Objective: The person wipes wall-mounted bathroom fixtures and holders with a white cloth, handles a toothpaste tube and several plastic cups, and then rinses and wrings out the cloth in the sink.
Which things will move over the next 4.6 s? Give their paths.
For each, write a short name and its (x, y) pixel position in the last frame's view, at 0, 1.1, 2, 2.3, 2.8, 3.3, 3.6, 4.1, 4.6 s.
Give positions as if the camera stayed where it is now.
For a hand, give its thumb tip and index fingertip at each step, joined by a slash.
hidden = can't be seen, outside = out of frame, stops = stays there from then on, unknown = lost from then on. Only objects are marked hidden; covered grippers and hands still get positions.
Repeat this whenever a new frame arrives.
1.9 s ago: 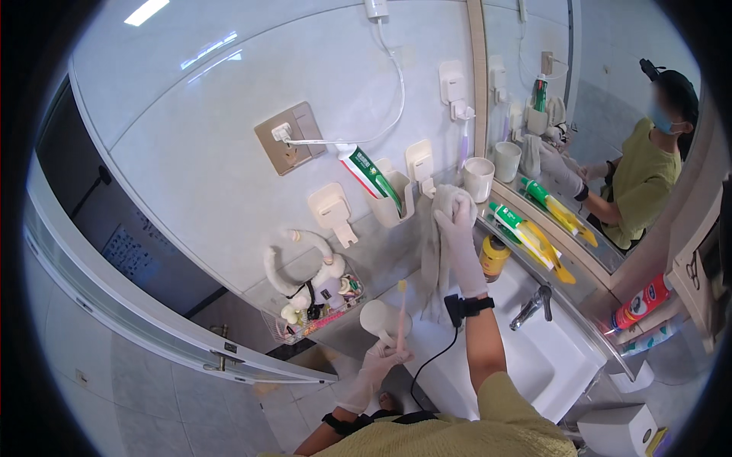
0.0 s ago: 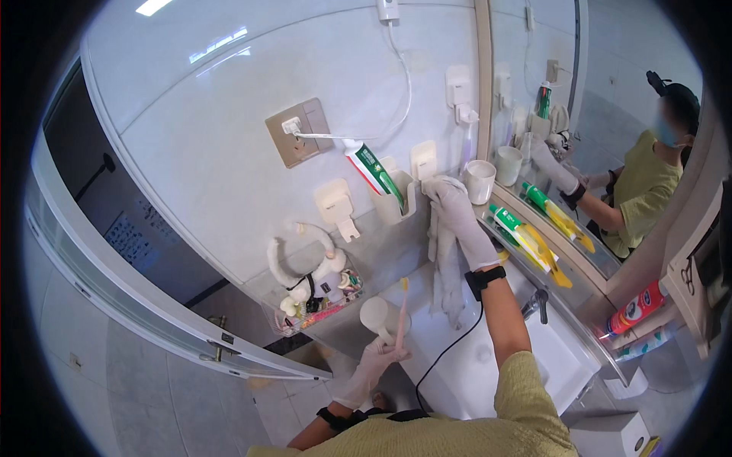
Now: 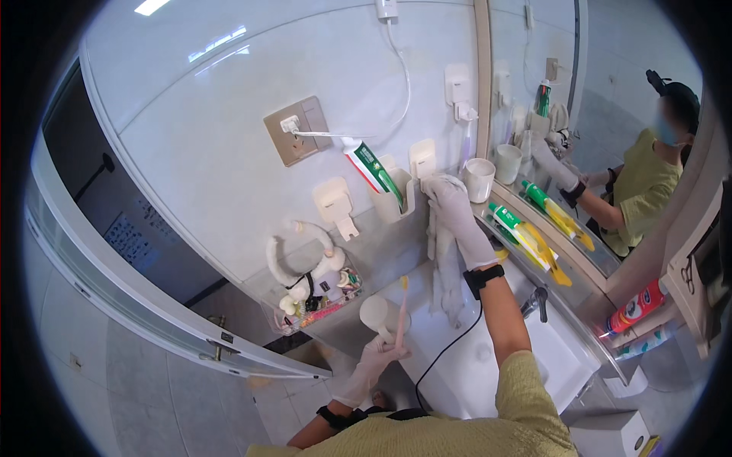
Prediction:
white cloth: (443, 246) (433, 233) (433, 223) (433, 228) (432, 232) (454, 281) (445, 318) (452, 280) (447, 274)
pink toothbrush: (401, 313) (406, 314) (409, 314) (410, 309) (410, 307) (425, 281) (442, 267) (439, 215) (435, 213)
white plastic mug with handle: (382, 315) (386, 313) (386, 312) (389, 307) (387, 307) (402, 283) (417, 269) (403, 288) (403, 288)
left hand: (404, 347)/(400, 337) (407, 347)/(403, 338) (409, 347)/(405, 337) (410, 343)/(407, 334) (412, 342)/(409, 334) (429, 314)/(424, 305) (443, 301)/(438, 294) (417, 309)/(419, 310) (417, 312)/(420, 311)
right hand: (431, 194)/(433, 189) (444, 200)/(450, 191) (433, 188)/(440, 172) (429, 182)/(426, 169) (427, 205)/(418, 191) (471, 260)/(471, 257) (436, 272)/(438, 270) (434, 210)/(440, 213) (429, 213)/(437, 215)

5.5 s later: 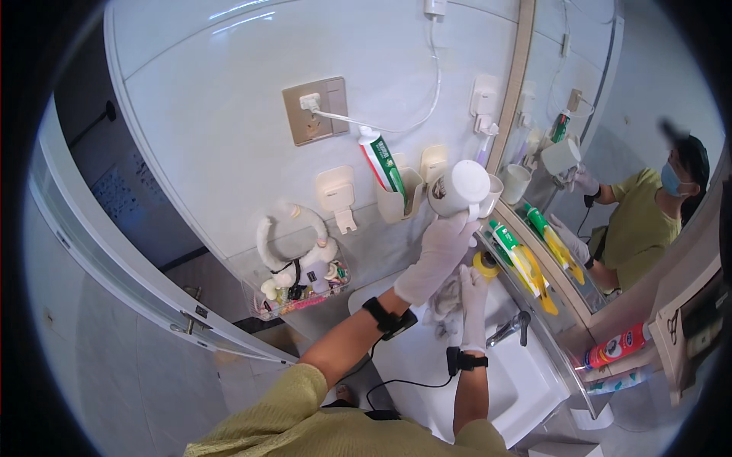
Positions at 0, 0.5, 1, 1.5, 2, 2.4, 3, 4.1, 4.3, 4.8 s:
white cloth: (447, 304) (443, 325) (443, 332) (442, 335) (438, 343) (394, 334) (374, 341) (367, 351) stops
left hand: (474, 222)/(471, 217) (480, 204)/(474, 203) (474, 201)/(470, 209) (467, 221)/(462, 216) (411, 362)/(413, 347) (376, 326)/(383, 316) (352, 331)/(364, 314) (337, 340)/(349, 326) (333, 341)/(345, 327) (340, 340)/(350, 325)
right hand: (462, 266)/(458, 273) (461, 291)/(456, 297) (461, 302)/(454, 307) (460, 309)/(454, 313) (433, 342)/(427, 335) (531, 342)/(520, 342) (524, 320)/(518, 337) (474, 329)/(462, 321) (478, 331)/(461, 326) (491, 336)/(484, 340)

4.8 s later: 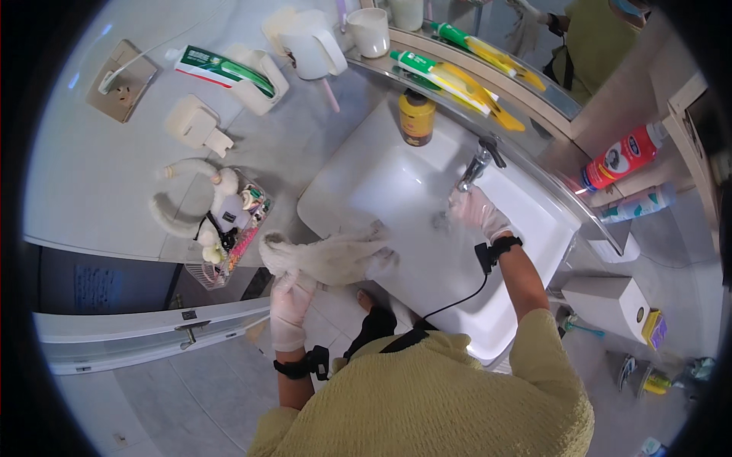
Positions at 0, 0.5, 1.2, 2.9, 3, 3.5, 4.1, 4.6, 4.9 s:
white cloth: (326, 257) (333, 253) (327, 263) (332, 259) (331, 258) (365, 243) (354, 224) (429, 214) (425, 225)
left hand: (290, 266)/(297, 243) (302, 259)/(308, 235) (291, 273)/(296, 248) (297, 268)/(303, 242) (293, 266)/(299, 243) (303, 256)/(314, 234) (328, 225)/(338, 206) (408, 197)/(419, 192) (399, 211)/(407, 212)
right hand: (462, 181)/(456, 188) (480, 242)/(482, 241) (440, 263)/(439, 258) (431, 206)/(440, 201) (426, 207)/(435, 204) (440, 207)/(448, 202) (457, 185)/(451, 181) (485, 222)/(476, 222) (461, 226)/(460, 219)

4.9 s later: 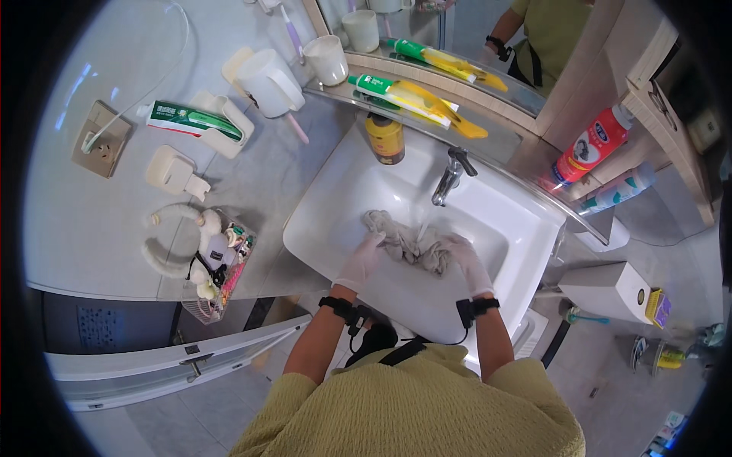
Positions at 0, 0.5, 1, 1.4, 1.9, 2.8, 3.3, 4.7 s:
white cloth: (408, 242) (400, 233) (415, 228) (417, 235) (400, 224) (426, 229) (407, 242) (428, 241)
left hand: (381, 231)/(389, 231) (376, 254)/(384, 251) (413, 241)/(415, 236) (416, 246)/(419, 237) (400, 225)/(402, 231) (418, 236)/(425, 235) (406, 231)/(412, 234) (359, 138)/(364, 117)
right hand: (444, 239)/(443, 231) (418, 256)/(416, 237) (435, 253)/(438, 243) (431, 224)/(435, 225) (428, 235)/(430, 230) (439, 236)/(448, 229) (412, 238)/(411, 233) (430, 266)/(428, 252)

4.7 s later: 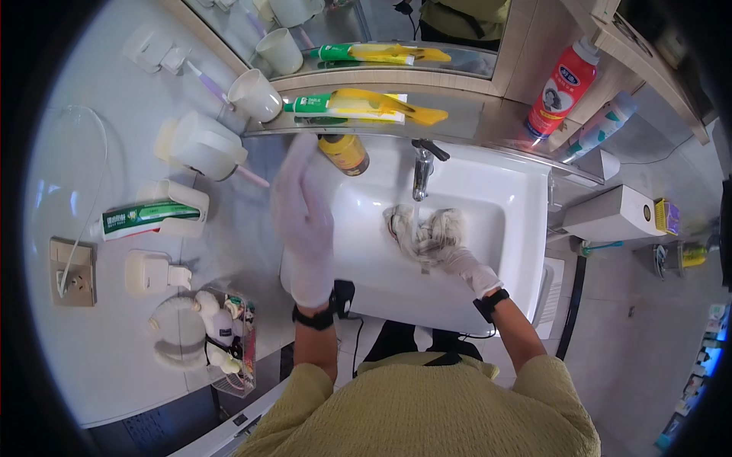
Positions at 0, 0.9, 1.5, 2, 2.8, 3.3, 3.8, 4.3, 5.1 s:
white cloth: (424, 232) (426, 232) (428, 229) (432, 228) (459, 222) hidden hidden hidden (431, 232)
left hand: (316, 166)/(313, 141) (290, 174)/(268, 157) (396, 281)/(396, 266) (372, 267)/(360, 244) (316, 284)/(302, 72) unknown
right hand: (435, 256)/(428, 243) (429, 256)/(422, 243) (432, 261)/(425, 246) (435, 263)/(426, 244) (434, 261)/(425, 244) (435, 253)/(434, 243) (450, 257)/(450, 245) (452, 261)/(450, 250) (437, 261)/(434, 253)

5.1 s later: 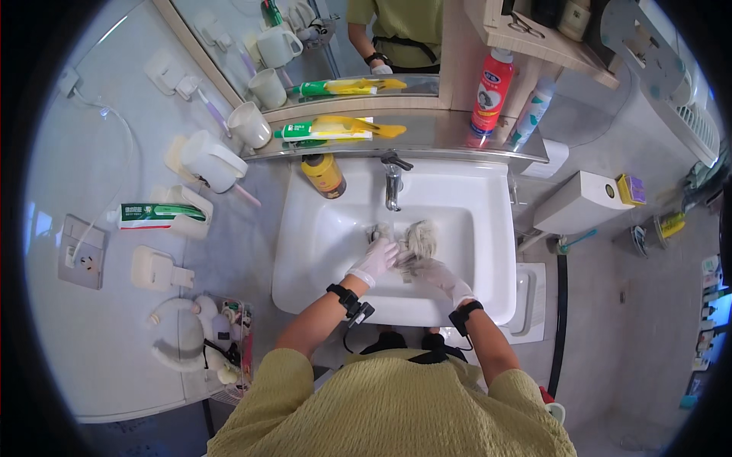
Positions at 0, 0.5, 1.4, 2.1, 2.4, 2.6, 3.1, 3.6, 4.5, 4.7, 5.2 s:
white cloth: (408, 243) (407, 247) (402, 245) (392, 238) (394, 233) (395, 243) (392, 245) (400, 249) (423, 250) (430, 244) (428, 228)
left hand: (392, 240)/(398, 236) (382, 228)/(388, 229) (406, 258)/(410, 246) (369, 227)/(367, 226) (366, 222)/(368, 215) (356, 232)/(361, 233) (371, 239)/(369, 239) (396, 237)/(406, 234) (426, 264)/(426, 257) (422, 263)/(420, 257) (423, 252)/(421, 235)
right hand: (418, 269)/(414, 263) (423, 234)/(423, 230) (419, 249)/(416, 236) (377, 249)/(379, 228) (411, 238)/(414, 222) (425, 236)/(424, 228) (401, 239)/(397, 232) (412, 234)/(408, 229) (418, 236)/(416, 232) (412, 238)/(417, 233) (420, 226)/(421, 215)

